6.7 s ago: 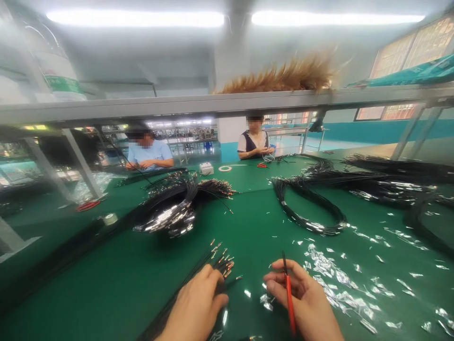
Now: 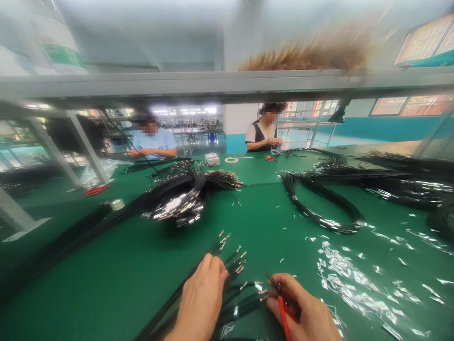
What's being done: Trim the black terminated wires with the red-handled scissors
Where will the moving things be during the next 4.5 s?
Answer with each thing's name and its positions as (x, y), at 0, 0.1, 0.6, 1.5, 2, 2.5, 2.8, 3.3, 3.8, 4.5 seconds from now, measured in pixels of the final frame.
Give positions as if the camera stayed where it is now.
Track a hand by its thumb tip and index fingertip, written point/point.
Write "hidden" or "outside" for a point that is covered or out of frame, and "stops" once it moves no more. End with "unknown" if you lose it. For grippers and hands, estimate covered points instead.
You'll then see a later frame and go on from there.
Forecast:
red-handled scissors: hidden (286, 308) (276, 274) (276, 273) (277, 273) (277, 273) (293, 261) (278, 272) (277, 274) (274, 277)
bundle of black terminated wires: (209, 289) (209, 289) (210, 288) (227, 285) (229, 284) (231, 286) (227, 282) (231, 285) (230, 282) (230, 280)
left hand: (220, 271)/(224, 281) (221, 270)/(225, 282) (206, 265)/(208, 251) (226, 272)/(228, 281) (230, 279)/(224, 287) (231, 289)/(227, 294) (230, 281)/(226, 296) (234, 276)/(228, 296) (229, 272)/(224, 293) (229, 275)/(225, 292)

